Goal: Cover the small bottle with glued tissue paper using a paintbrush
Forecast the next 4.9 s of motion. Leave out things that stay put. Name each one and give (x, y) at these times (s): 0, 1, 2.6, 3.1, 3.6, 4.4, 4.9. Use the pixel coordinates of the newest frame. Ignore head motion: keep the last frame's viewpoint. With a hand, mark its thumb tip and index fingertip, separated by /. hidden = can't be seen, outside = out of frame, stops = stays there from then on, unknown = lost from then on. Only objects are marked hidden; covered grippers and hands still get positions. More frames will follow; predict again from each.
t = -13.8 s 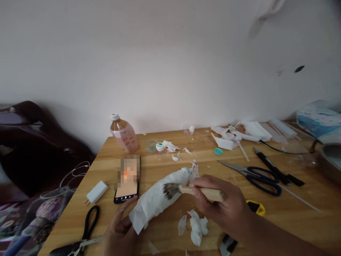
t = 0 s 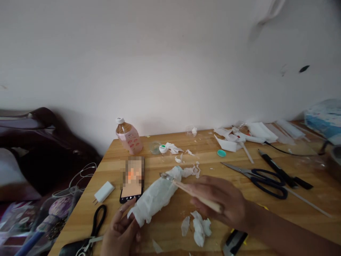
small bottle wrapped in white tissue: (156, 196) (158, 195) (159, 197) (160, 197) (157, 195) (157, 190) (163, 192)
wooden-handled paintbrush: (188, 190) (176, 231) hidden hidden (186, 220) (169, 192) (162, 221)
right hand: (197, 202)/(188, 191) (194, 247)/(184, 233) unknown

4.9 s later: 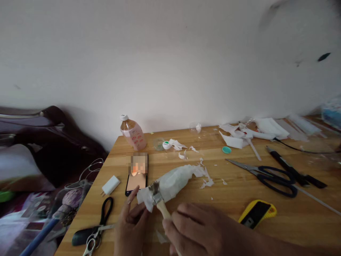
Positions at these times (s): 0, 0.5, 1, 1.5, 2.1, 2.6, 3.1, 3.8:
small bottle wrapped in white tissue: (166, 186) (165, 187) (165, 188) (163, 189) (163, 189) (163, 188) (160, 189) (159, 188)
wooden-handled paintbrush: (165, 212) (183, 218) (172, 226) (185, 200) (197, 201) (182, 221) (211, 183) (206, 153)
left hand: (152, 203)/(137, 187) (150, 205)/(135, 189) (148, 205)/(135, 190) (147, 205)/(135, 191) (150, 205)/(137, 191) (147, 206)/(136, 192) (145, 205)/(136, 191) (141, 201)/(133, 188)
right hand: (174, 240)/(165, 226) (210, 247)/(191, 233) (186, 243)/(176, 238) (204, 218)/(184, 204) (211, 231)/(192, 209) (195, 242)/(186, 231) (219, 183)/(213, 177) (209, 148)/(207, 152)

